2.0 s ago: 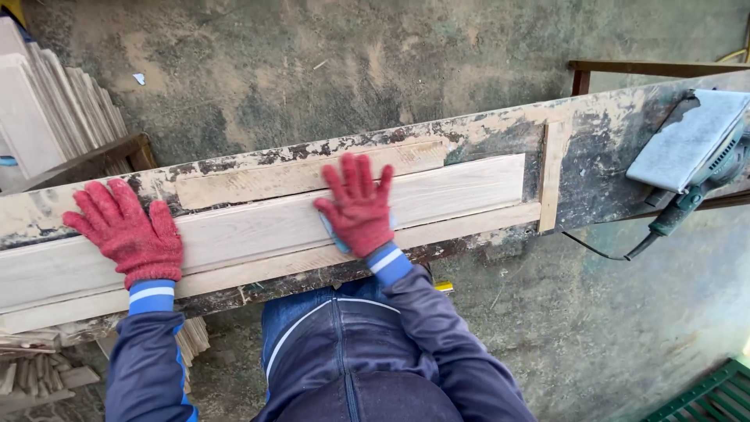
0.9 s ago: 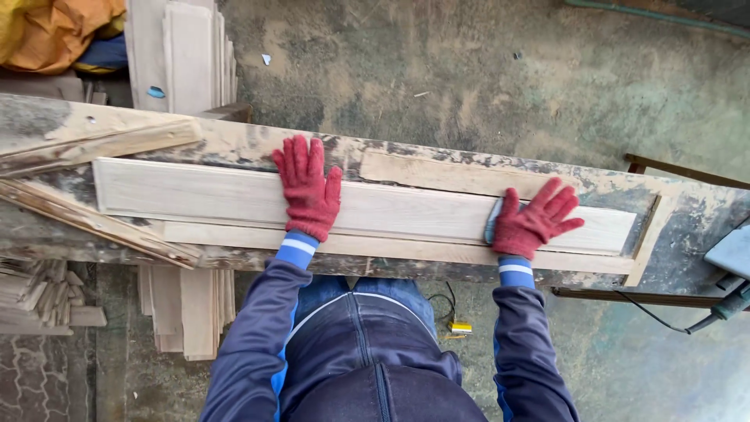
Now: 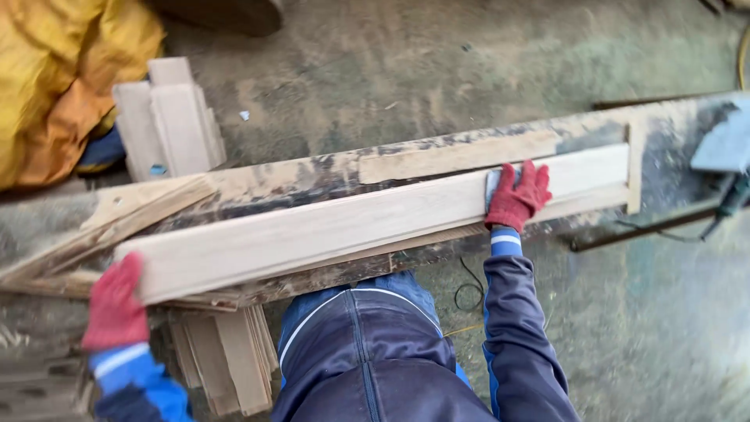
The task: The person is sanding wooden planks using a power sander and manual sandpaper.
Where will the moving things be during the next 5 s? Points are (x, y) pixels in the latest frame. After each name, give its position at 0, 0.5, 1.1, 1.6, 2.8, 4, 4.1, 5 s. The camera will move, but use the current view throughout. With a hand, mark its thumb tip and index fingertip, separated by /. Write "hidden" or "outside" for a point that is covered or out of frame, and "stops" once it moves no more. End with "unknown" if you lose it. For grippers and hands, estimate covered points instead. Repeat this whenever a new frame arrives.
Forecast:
pale wooden plank: (375, 220) (357, 233) (358, 233) (357, 242) (353, 243) (359, 227) (361, 227) (370, 222)
blue-grey sandpaper piece: (499, 190) (496, 197) (508, 189) (508, 205) (469, 219) (487, 232) (523, 204) (514, 193)
left hand: (139, 277)/(138, 261) (108, 311)/(97, 294) (100, 318)/(86, 302) (104, 330)/(93, 311) (102, 326)/(89, 305) (100, 315)/(82, 287) (108, 313)/(86, 288) (118, 315)/(97, 291)
right hand: (507, 166)/(527, 164) (482, 176)/(504, 150) (484, 172)/(492, 157) (471, 177)/(481, 141) (437, 200)/(446, 160) (427, 242)/(452, 201) (486, 213)/(500, 184) (484, 199)/(485, 178)

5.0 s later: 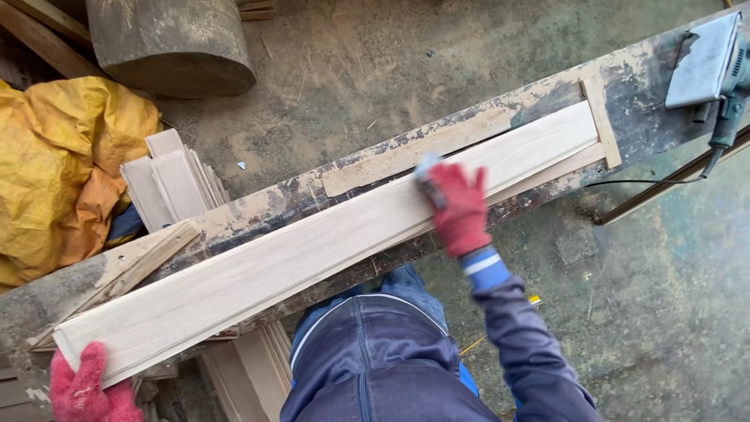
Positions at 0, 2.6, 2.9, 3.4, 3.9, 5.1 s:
pale wooden plank: (333, 237) (360, 272) (291, 371) outside outside (184, 318)
blue-grey sandpaper piece: (431, 178) (515, 121) stops
left hand: (93, 353)/(76, 335) outside outside unknown
right hand: (427, 193)/(422, 172) (422, 240)/(415, 234) (317, 336)/(314, 327) outside outside (319, 416)/(326, 405)

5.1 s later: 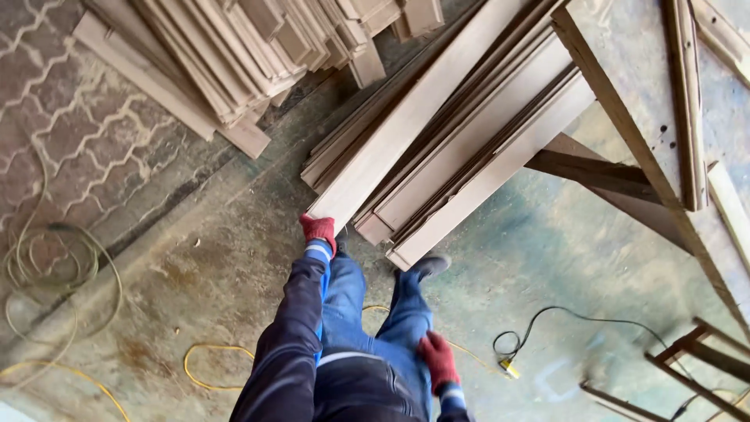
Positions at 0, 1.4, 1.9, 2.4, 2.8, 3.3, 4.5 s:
pale wooden plank: (412, 111) (483, 124) stops
pinkish wooden plank: hidden hidden (658, 382) (658, 382) (658, 382) (658, 382) outside
left hand: (330, 217)/(312, 210) (336, 221)/(337, 211) outside outside outside outside outside
right hand: (426, 336)/(423, 329) (422, 340)/(425, 329) outside outside outside outside outside

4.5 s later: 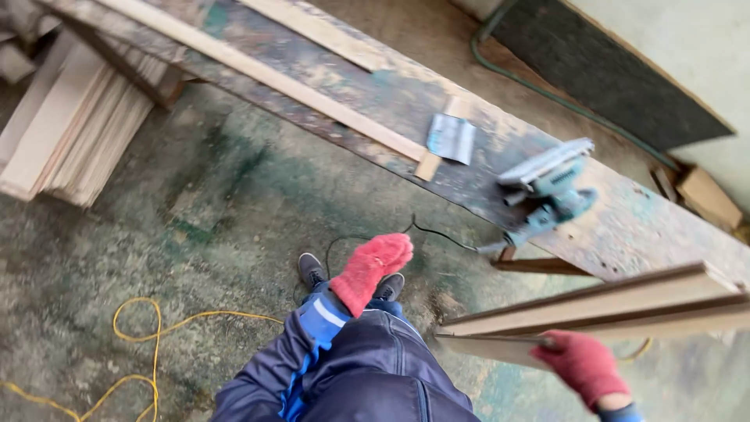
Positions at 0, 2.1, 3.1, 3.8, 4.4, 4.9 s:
pinkish wooden plank: (516, 349) (234, 56) (234, 38) (260, 47) stops
teal power sander: (551, 188) (551, 188) (551, 188) (551, 188) (567, 175) (439, 128)
left hand: (395, 252)/(403, 240) (221, 37)/(217, 38) (274, 72)/(264, 45) (340, 110)/(317, 77) (350, 109)/(334, 85) (259, 120)/(250, 108)
right hand: (538, 355)/(548, 350) (433, 136)/(461, 130) (415, 133)/(439, 122) (577, 237)/(586, 253) (553, 226)/(547, 216) unknown

